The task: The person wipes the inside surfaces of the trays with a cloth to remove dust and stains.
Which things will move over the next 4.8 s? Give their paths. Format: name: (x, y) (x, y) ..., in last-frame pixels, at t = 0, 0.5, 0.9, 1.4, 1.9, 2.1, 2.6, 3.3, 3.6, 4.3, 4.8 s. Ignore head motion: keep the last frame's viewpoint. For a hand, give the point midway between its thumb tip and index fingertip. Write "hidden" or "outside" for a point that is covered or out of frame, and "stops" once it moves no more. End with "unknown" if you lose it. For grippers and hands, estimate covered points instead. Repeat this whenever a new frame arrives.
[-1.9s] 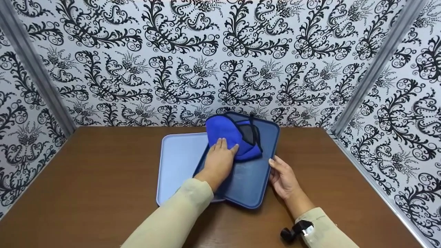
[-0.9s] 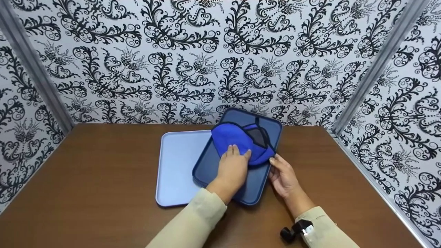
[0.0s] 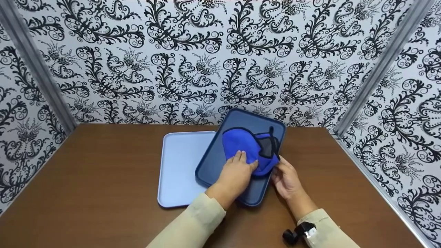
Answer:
blue cloth with black trim: (251, 149) (248, 149) (244, 147) (237, 144) (238, 147) (241, 149) (249, 154) (253, 154) (250, 152) (244, 148) (242, 147)
dark blue tray: (242, 157) (242, 157) (242, 157) (244, 155) (245, 155) (246, 154) (246, 154) (248, 152) (249, 152) (252, 151) (254, 150)
left hand: (255, 167) (250, 164) (245, 161) (240, 159) (244, 161) (246, 162) (254, 168) (256, 170) (253, 167) (246, 163) (245, 161)
right hand: (273, 159) (275, 159) (276, 158) (277, 158) (277, 158) (277, 158) (278, 158) (280, 156) (281, 157) (284, 156) (285, 156)

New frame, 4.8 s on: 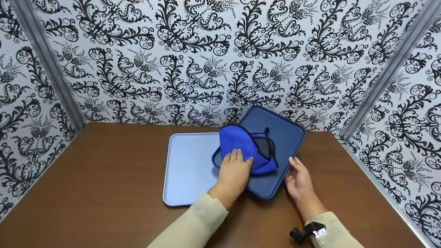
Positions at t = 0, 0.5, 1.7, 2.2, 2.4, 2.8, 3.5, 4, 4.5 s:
blue cloth with black trim: (247, 149) (249, 151) (260, 160) (253, 157) (251, 155) (243, 153) (245, 154) (252, 160) (258, 164)
left hand: (250, 163) (253, 166) (261, 177) (254, 171) (252, 169) (247, 166) (250, 168) (256, 174) (264, 180)

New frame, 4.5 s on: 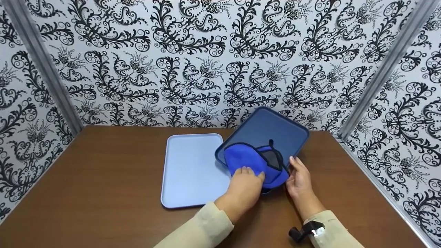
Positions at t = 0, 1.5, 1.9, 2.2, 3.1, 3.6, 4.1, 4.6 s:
blue cloth with black trim: (256, 164) (235, 158) (230, 156) (226, 157) (185, 153) (178, 153) stops
dark blue tray: (263, 149) (262, 149) (262, 150) (264, 150) (277, 147) (278, 149) (278, 151) (277, 152)
left hand: (262, 180) (231, 176) (223, 169) (214, 154) (173, 138) (167, 137) stops
right hand: (291, 157) (288, 157) (288, 157) (291, 157) (301, 159) (300, 161) (296, 161) (296, 162)

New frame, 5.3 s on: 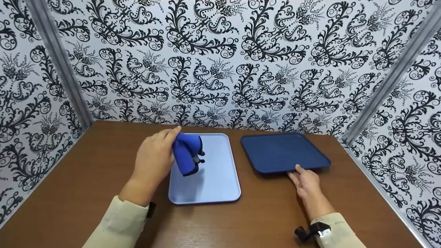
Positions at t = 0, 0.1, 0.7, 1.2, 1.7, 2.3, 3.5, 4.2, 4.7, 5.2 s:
blue cloth with black trim: (187, 152) (188, 152) (187, 152) (187, 152) (184, 150) (176, 147) (174, 147) stops
left hand: (177, 136) (177, 136) (177, 136) (177, 136) (173, 134) (165, 131) (163, 131) stops
right hand: (300, 168) (302, 168) (293, 171) (296, 175) (293, 172) (260, 160) (232, 164) (234, 165) (233, 165) (236, 167)

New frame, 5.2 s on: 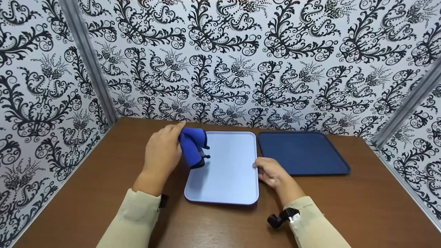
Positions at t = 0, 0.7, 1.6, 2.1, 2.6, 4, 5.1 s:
blue cloth with black trim: (193, 146) (195, 147) (213, 146) (212, 145) (208, 146) (223, 152) (226, 154)
light blue tray: (223, 166) (225, 161) (234, 151) (237, 150) (234, 150) (228, 151) (230, 150)
left hand: (182, 130) (182, 134) (201, 153) (207, 158) (207, 160) (229, 167) (224, 170)
right hand: (256, 167) (256, 162) (265, 156) (267, 154) (263, 155) stops

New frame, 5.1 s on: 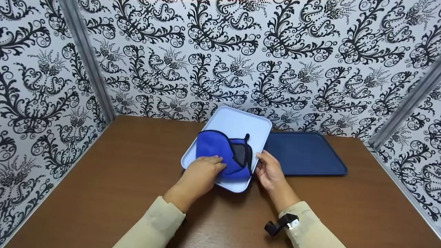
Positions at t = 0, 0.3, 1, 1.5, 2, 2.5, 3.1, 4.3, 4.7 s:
blue cloth with black trim: (224, 154) (220, 153) (209, 148) (204, 148) (208, 152) (218, 158) (225, 160) (222, 151) (215, 143)
left hand: (222, 170) (217, 168) (206, 162) (204, 165) (211, 172) (224, 175) (237, 177) (223, 170) (218, 161)

